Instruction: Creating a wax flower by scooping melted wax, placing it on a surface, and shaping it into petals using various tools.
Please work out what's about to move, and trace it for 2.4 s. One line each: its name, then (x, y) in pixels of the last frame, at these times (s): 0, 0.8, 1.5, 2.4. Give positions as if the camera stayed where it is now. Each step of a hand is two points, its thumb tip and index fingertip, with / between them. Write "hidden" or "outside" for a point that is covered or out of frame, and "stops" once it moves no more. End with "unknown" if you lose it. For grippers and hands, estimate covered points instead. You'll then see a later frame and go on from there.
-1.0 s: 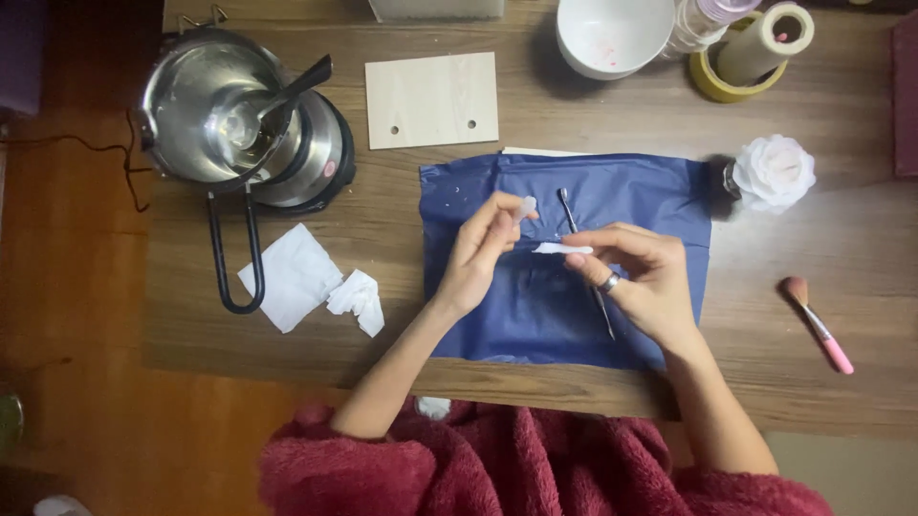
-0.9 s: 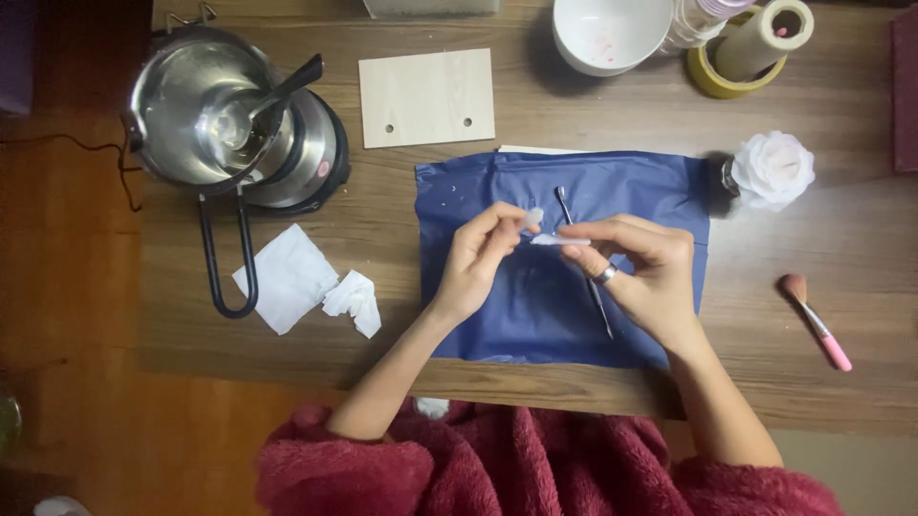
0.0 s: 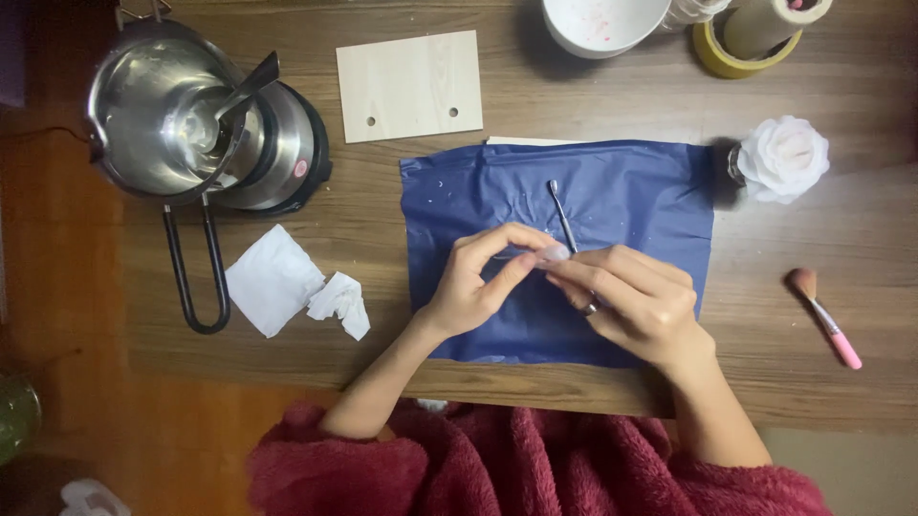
small rolled white wax bud: (555, 252) (561, 262) (556, 282) (545, 289)
flat white wax petal: (551, 259) (562, 264) (563, 284) (548, 287)
left hand: (538, 251)/(553, 252) (545, 268)/(563, 257) (538, 285)/(550, 270) (538, 280)/(541, 278)
right hand: (564, 271)/(554, 274) (560, 267)/(567, 271) (553, 285)/(587, 275) (553, 282)/(586, 268)

